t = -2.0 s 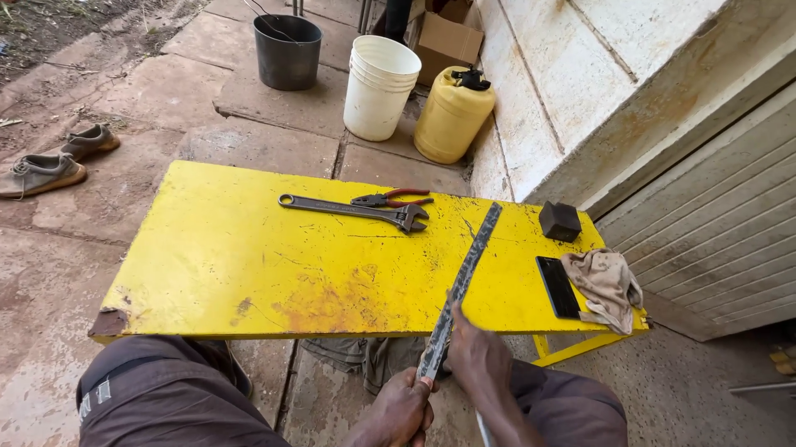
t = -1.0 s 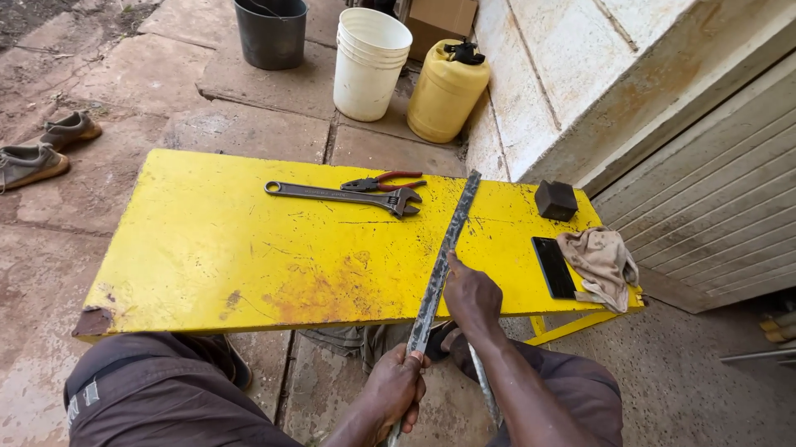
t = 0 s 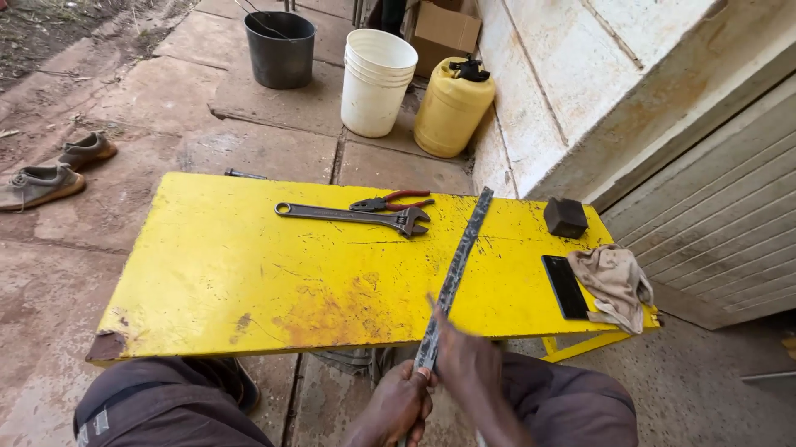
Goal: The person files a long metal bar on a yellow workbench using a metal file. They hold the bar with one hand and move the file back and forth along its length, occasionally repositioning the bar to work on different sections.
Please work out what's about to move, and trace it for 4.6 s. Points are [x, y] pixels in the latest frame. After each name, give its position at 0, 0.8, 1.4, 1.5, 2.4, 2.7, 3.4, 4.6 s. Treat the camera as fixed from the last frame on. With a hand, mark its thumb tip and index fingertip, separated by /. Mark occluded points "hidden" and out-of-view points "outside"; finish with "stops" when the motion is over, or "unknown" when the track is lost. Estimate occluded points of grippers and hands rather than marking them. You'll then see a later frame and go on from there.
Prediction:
thin metal file blade: [463, 379] [483, 396] [484, 413] [486, 385] [488, 413] [488, 419] [470, 391] [499, 384]
right hand: [443, 327]/[439, 293] [456, 300]/[457, 271] [456, 318]/[456, 291] [460, 293]/[459, 271] [453, 311]/[450, 282] [447, 320]/[445, 290] [447, 329]/[444, 302] [521, 342]/[499, 333]

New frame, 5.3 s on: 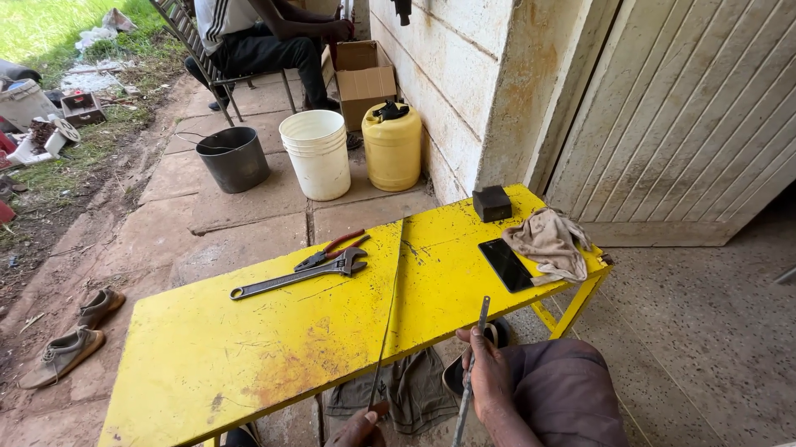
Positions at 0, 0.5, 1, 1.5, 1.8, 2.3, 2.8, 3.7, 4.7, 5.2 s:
long flat metal bar: [388, 325] [381, 324] [391, 321] [400, 320] [396, 341] [395, 336] [396, 330] [404, 313] [377, 312] [383, 310]
thin metal file blade: [469, 379] [470, 373] [471, 376] [475, 383] [480, 392] [469, 396] [463, 395] [457, 399] [443, 427] [440, 402]
left hand: [371, 411]/[388, 403] [361, 405]/[393, 398] [371, 401]/[387, 397] [390, 406]/[391, 388] [384, 406]/[396, 414] [385, 412]/[393, 430] [396, 402]/[397, 413] [403, 394]/[408, 400] [375, 381]/[384, 401] [385, 382]/[394, 400]
right hand: [476, 331]/[457, 331] [480, 329]/[459, 329] [476, 333]/[457, 330] [474, 335]/[468, 327] [469, 342]/[479, 321] [454, 352]/[453, 330] [446, 359]/[446, 337] [422, 335]/[421, 310] [405, 352]/[404, 325] [408, 336]/[410, 310]

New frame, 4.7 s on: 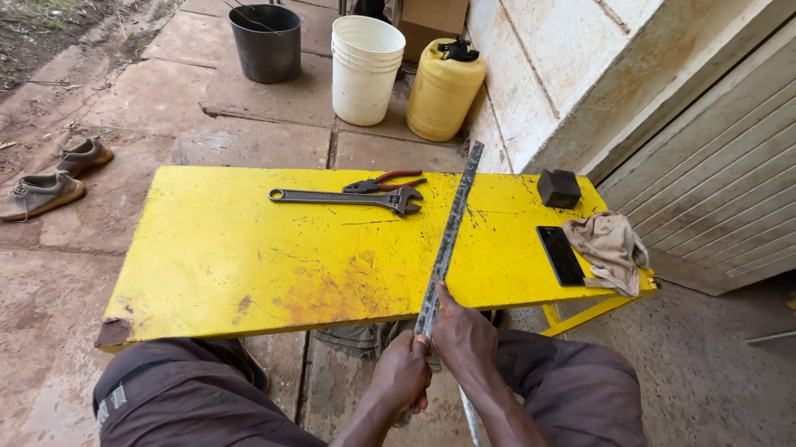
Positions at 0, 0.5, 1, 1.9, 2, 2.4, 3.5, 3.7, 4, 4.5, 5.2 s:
thin metal file blade: [464, 395] [466, 371] [457, 394] [470, 357] [468, 356] [490, 368] [461, 395] [458, 398] [455, 383] [460, 394] [474, 392]
right hand: [443, 313]/[446, 286] [450, 298]/[455, 272] [445, 309]/[448, 280] [454, 288]/[456, 262] [453, 278]/[453, 254] [476, 303]/[473, 284] [443, 306]/[445, 285] [442, 310]/[446, 288] [437, 303]/[442, 281] [435, 312]/[441, 288] [447, 295]/[448, 269]

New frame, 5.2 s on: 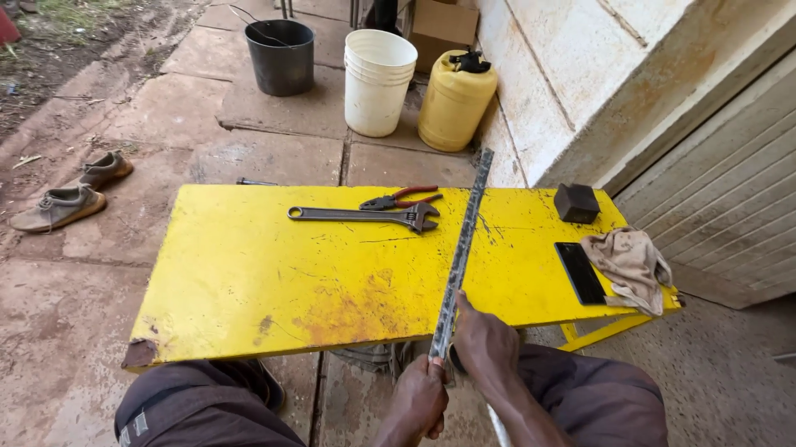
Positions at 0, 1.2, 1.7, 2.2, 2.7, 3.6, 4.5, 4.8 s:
thin metal file blade: [491, 411] [493, 409] [490, 373] [492, 413] [490, 361] [498, 336] [486, 361] [486, 317]
right hand: [463, 311]/[464, 284] [464, 308]/[464, 281] [462, 292]/[463, 268] [460, 317]/[462, 290] [466, 284]/[466, 261] [475, 262]/[474, 243] [473, 281]/[473, 260] [471, 246]/[469, 247]

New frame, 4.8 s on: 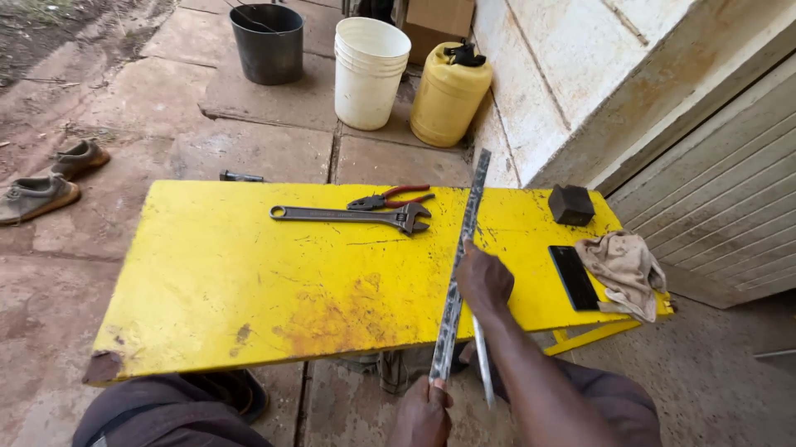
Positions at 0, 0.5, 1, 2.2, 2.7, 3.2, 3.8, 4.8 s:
long flat metal bar: [455, 291] [450, 295] [455, 292] [478, 301] [461, 317] [444, 321] [446, 314] [443, 322]
thin metal file blade: [476, 328] [476, 329] [492, 333] [495, 371] [469, 389] [471, 396] [488, 389] [477, 391]
left hand: [432, 376]/[441, 404] [437, 376]/[446, 404] [438, 375]/[446, 403] [457, 377]/[464, 404] [427, 412]/[427, 420] [406, 423]/[388, 403] [402, 415]/[397, 396] [403, 422]/[418, 419]
right hand: [462, 254]/[460, 254] [466, 259]/[466, 239] [471, 260]/[469, 248] [496, 317]/[494, 307] [475, 326]/[462, 325] [522, 325]/[490, 321] [522, 320]/[494, 318] [500, 318]/[477, 319]

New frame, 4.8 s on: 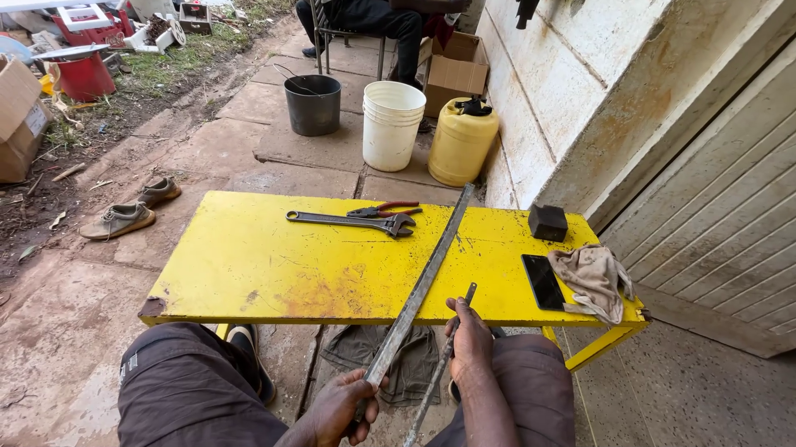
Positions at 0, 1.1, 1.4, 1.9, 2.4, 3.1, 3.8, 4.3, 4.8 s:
long flat metal bar: [414, 302] [419, 308] [427, 298] [427, 290] [432, 281] [433, 291] [432, 277] [431, 277] [433, 286]
thin metal file blade: [442, 364] [444, 390] [442, 396] [440, 394] [440, 371] [443, 393] [459, 371] [461, 364] [464, 379]
left hand: [372, 380]/[388, 382] [395, 393]/[400, 375] [411, 383]/[415, 398] [435, 380]/[433, 398] [441, 385]/[447, 403] stops
right hand: [462, 301]/[446, 303] [430, 321]/[440, 302] [420, 323]/[427, 310] [419, 320]/[428, 302] [418, 303]/[428, 290] [419, 317]/[429, 300] [430, 301]/[435, 286] [430, 297]/[434, 284] [429, 304]/[433, 290]

